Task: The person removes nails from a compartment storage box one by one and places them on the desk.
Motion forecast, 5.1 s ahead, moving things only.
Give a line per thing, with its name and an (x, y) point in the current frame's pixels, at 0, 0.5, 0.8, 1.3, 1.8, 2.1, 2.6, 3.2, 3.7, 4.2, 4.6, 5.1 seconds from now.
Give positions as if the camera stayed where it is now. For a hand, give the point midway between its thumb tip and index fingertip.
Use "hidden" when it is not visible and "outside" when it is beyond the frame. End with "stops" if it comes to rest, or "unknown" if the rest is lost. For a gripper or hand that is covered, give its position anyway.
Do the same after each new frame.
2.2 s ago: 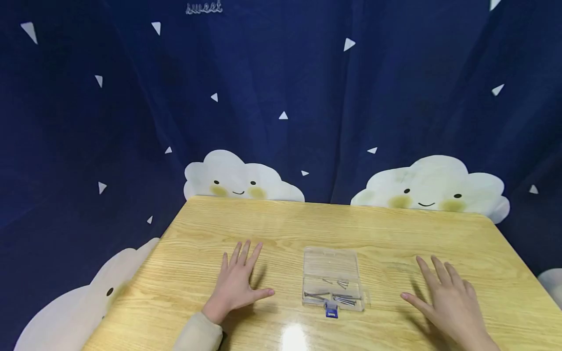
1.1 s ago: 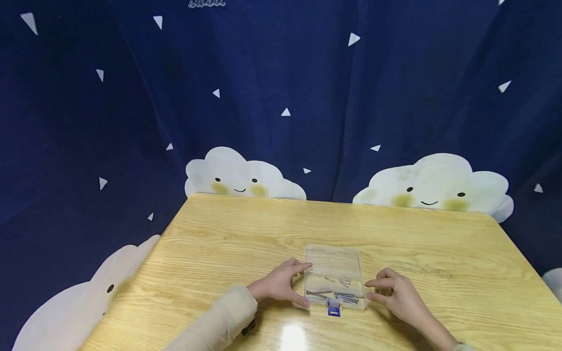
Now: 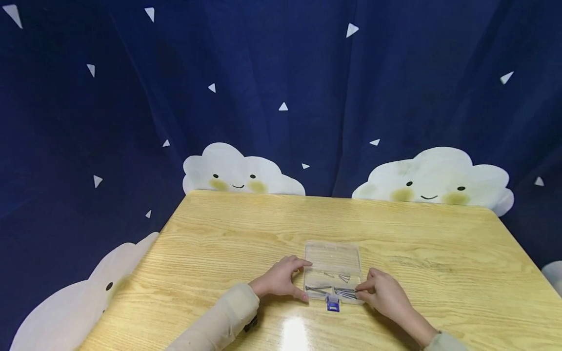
long metal nail: (347, 294) (347, 294) (347, 294) (346, 295) (347, 296) (348, 297) (348, 295) (349, 293) (352, 285) (368, 274) (374, 268) (378, 266)
right hand: (358, 293) (355, 294) (353, 295) (354, 296) (353, 297) (354, 298) (355, 297) (358, 294) (363, 289) (376, 278) (382, 273) (384, 269)

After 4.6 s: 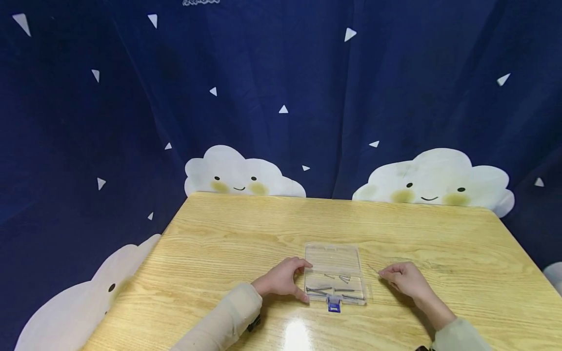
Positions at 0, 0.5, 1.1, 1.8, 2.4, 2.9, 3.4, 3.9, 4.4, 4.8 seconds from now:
right hand: (382, 274) (385, 270) (386, 273) (387, 273) (379, 279) (368, 284) (357, 290) (349, 294) stops

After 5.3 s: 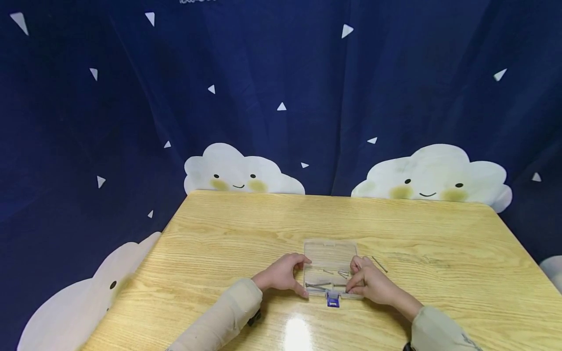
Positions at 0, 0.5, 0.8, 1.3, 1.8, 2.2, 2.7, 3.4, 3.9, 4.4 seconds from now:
long metal nail: (347, 292) (347, 292) (346, 292) (344, 287) (344, 283) (348, 277) (360, 272) (371, 268) (378, 263) (380, 261)
right hand: (348, 293) (350, 293) (350, 293) (350, 291) (352, 288) (355, 282) (365, 275) (375, 270) (383, 265) (387, 262)

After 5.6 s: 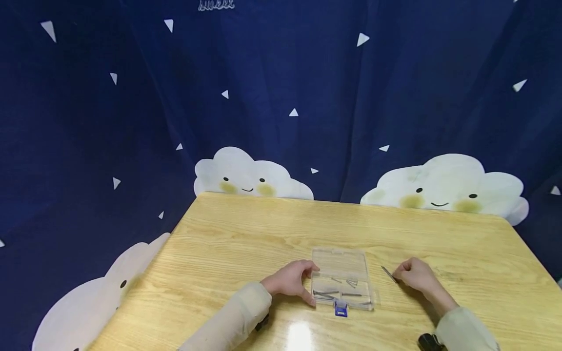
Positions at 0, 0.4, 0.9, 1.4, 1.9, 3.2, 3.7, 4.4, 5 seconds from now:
right hand: (400, 278) (402, 277) (400, 272) (391, 268) (379, 277) (355, 297) (353, 297) (347, 298) (347, 299)

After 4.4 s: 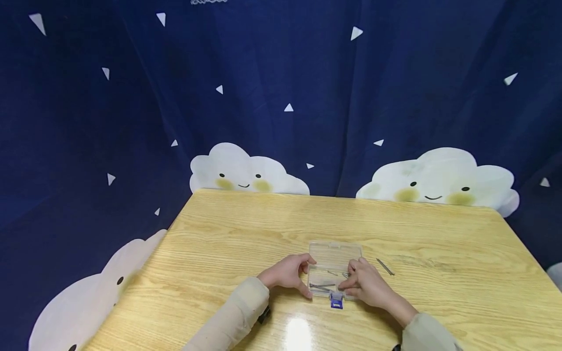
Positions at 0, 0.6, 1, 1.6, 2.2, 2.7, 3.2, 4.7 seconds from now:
long metal nail: (343, 289) hidden hidden (345, 291) (347, 289) (349, 286) (353, 281) (376, 267)
right hand: (342, 291) (342, 292) (342, 292) (340, 292) (341, 289) (344, 281) (347, 273) (371, 258)

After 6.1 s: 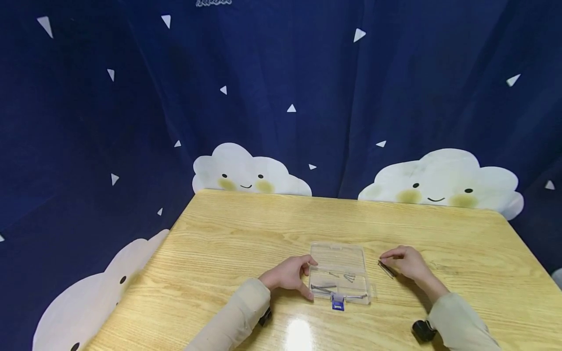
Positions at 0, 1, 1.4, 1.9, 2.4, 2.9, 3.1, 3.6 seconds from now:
right hand: (382, 259) (377, 269) (372, 281) (365, 287) (353, 293) stops

